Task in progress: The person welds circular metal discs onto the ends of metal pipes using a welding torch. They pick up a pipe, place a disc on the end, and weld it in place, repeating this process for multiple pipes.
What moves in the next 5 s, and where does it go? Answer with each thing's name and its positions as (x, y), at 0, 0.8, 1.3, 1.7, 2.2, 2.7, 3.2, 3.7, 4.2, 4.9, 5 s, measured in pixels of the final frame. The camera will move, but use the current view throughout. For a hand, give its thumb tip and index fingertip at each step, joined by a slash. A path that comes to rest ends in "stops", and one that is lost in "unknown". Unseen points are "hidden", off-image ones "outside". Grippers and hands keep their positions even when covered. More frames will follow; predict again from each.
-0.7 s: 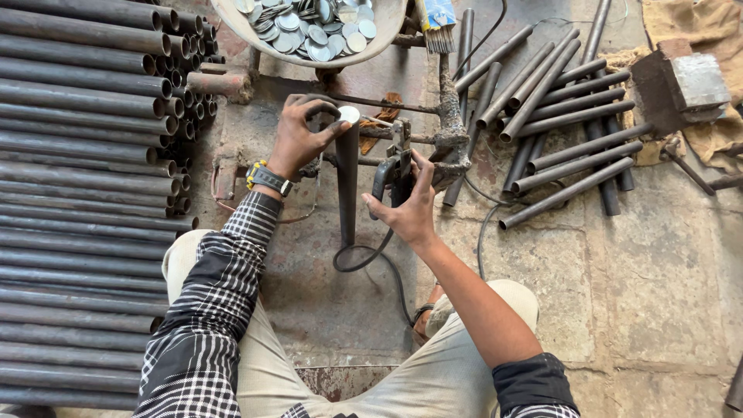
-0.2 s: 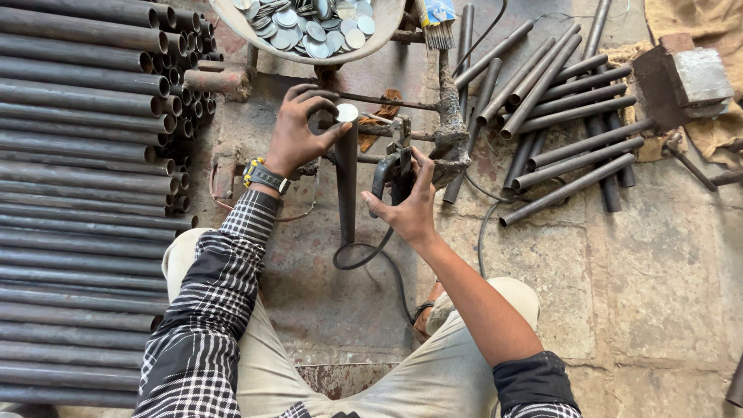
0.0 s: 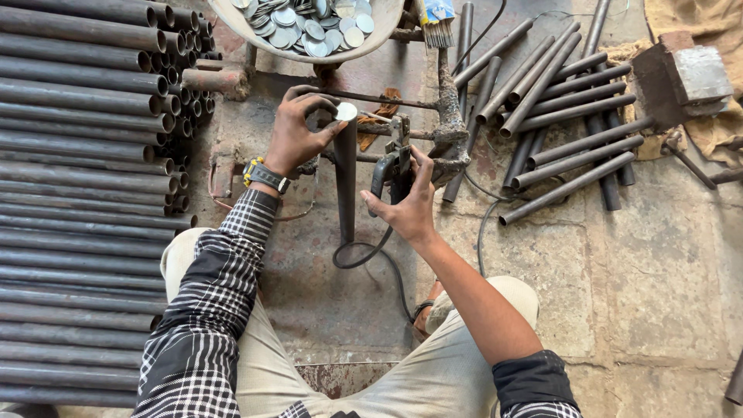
round silver metal disc: (346, 111) (345, 110) (345, 110) (345, 110) (345, 110) (340, 111) (332, 112) (322, 122) (313, 116) stops
black welding electrode holder with rod: (397, 161) (394, 161) (396, 162) (397, 161) (412, 166) (417, 168) (413, 166) (393, 169) (364, 182) (358, 172) (358, 176)
left hand: (343, 125)/(332, 112) (322, 103)/(330, 106) (318, 97)/(330, 105) (314, 101)/(313, 86) (290, 106)/(273, 77) (348, 155)/(337, 111) (347, 152)/(332, 134) (348, 159)/(311, 133) (114, 64)/(117, 74) (85, 57)/(86, 72) (91, 60)/(94, 76)
right hand: (363, 193)/(408, 146) (361, 193)/(405, 148) (361, 192)/(405, 148) (362, 192)/(404, 147) (373, 185)/(425, 148) (377, 184)/(431, 151) (375, 186)/(426, 150) (356, 194)/(404, 151) (333, 216)/(370, 178) (330, 203)/(368, 163) (331, 207)/(368, 171)

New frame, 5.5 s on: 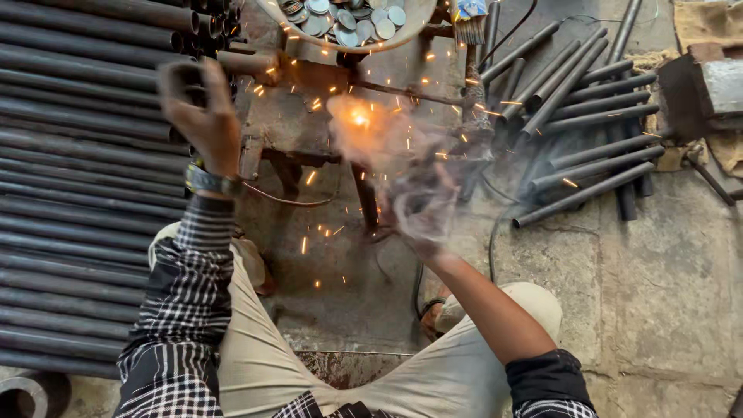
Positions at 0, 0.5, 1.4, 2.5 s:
dark metal pipe: (362, 178) (362, 178) (653, 109) (666, 203)
black welding electrode holder with rod: (418, 186) (596, 191) outside (608, 205)
left hand: (205, 58)/(204, 67) (340, 186)/(324, 173) (541, 133)/(561, 99) (118, 231)/(102, 237)
right hand: (396, 191)/(434, 165) (569, 178)/(634, 201) outside (608, 193)/(649, 204)

